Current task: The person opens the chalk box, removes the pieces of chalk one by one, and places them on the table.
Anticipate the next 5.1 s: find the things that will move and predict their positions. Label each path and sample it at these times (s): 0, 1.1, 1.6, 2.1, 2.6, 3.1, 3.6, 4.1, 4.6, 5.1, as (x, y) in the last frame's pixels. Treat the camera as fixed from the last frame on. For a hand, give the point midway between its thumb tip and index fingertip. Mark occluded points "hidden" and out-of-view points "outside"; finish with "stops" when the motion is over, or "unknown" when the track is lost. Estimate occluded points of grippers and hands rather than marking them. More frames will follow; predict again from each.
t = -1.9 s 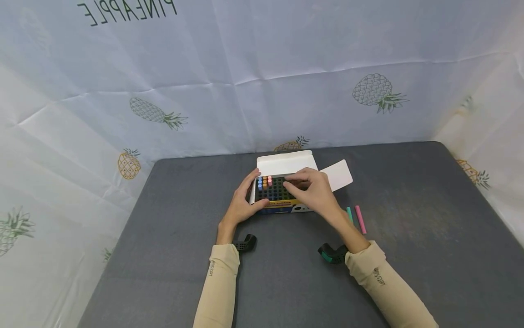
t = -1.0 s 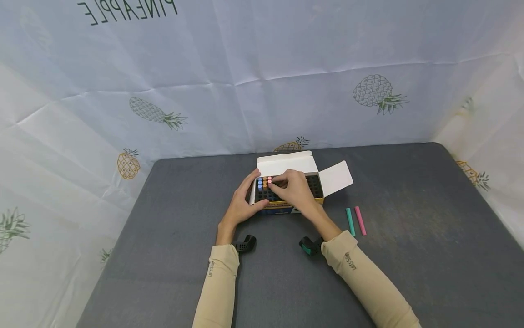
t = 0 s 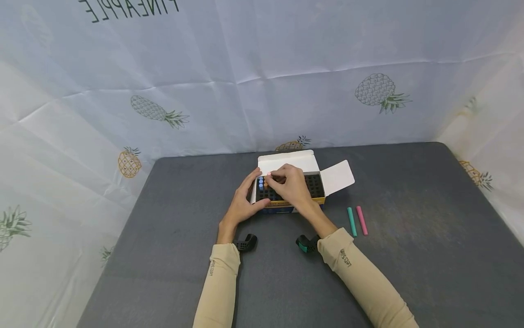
light pink chalk stick: (269, 179) (275, 185) (278, 201) (288, 213) (319, 213) (351, 217) (374, 218) stops
right hand: (267, 177) (272, 182) (275, 200) (285, 213) (317, 215) (351, 216) (374, 212) (373, 212) (369, 209) (368, 211)

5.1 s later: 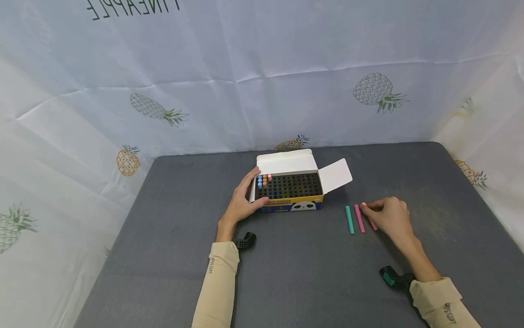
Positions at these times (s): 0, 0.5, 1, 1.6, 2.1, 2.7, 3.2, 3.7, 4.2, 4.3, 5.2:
right hand: (366, 208) (367, 208) (371, 197) (358, 169) (342, 162) (308, 166) (277, 175) (268, 178) (268, 178) (268, 178) (269, 166)

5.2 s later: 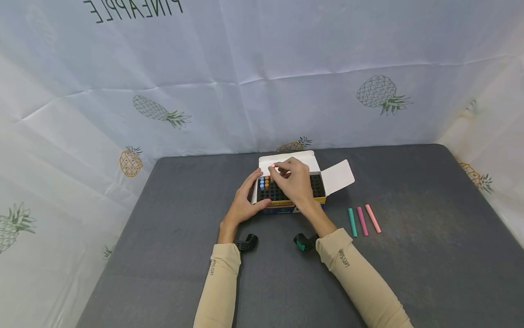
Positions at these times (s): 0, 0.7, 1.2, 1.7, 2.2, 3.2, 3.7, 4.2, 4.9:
light pink chalk stick: (272, 174) (275, 182) (280, 196) (285, 207) (309, 214) (383, 214) stops
right hand: (271, 168) (275, 175) (278, 192) (284, 204) (308, 213) (386, 206) (385, 208) stops

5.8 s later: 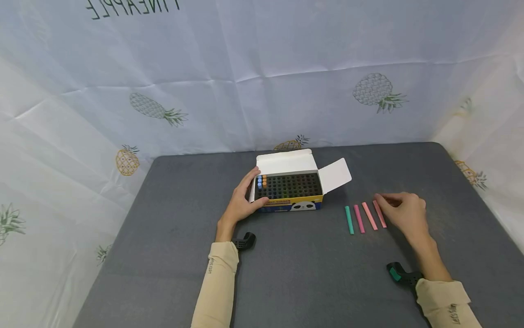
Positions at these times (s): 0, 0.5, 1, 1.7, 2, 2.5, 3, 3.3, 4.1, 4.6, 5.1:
orange-brown chalk stick: (264, 182) (264, 182) (264, 182) (264, 182) (264, 182) (264, 182) (264, 182) (264, 182) (262, 179) (267, 178) (277, 189)
right hand: (382, 198) (386, 180) (375, 165) (329, 160) (303, 166) (271, 178) (263, 186) (263, 187) (260, 179) (264, 172) (274, 186)

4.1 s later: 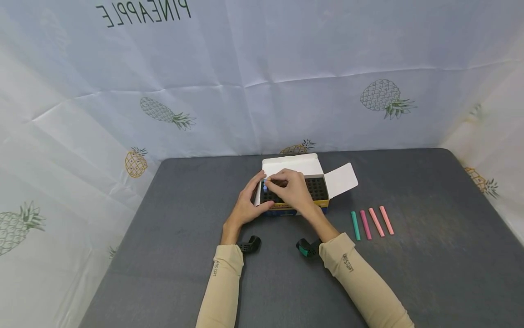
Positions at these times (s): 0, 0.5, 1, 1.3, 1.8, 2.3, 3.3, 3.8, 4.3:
orange-brown chalk stick: (269, 182) (273, 182) (284, 192) (291, 201) (300, 212) (319, 220) (396, 216) (400, 219) (398, 220)
right hand: (266, 182) (271, 176) (280, 190) (287, 198) (299, 210) (318, 219) (400, 210) (402, 211) (396, 208)

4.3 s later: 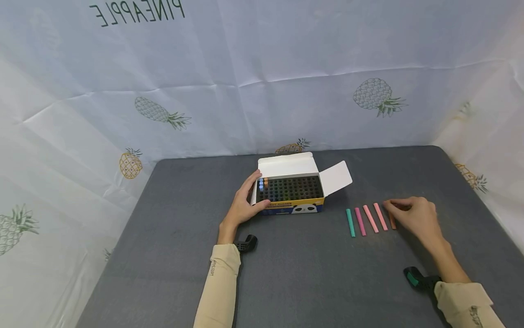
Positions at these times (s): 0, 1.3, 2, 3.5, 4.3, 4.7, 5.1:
right hand: (390, 205) (389, 202) (369, 172) (269, 182) (265, 184) (264, 182) (262, 177)

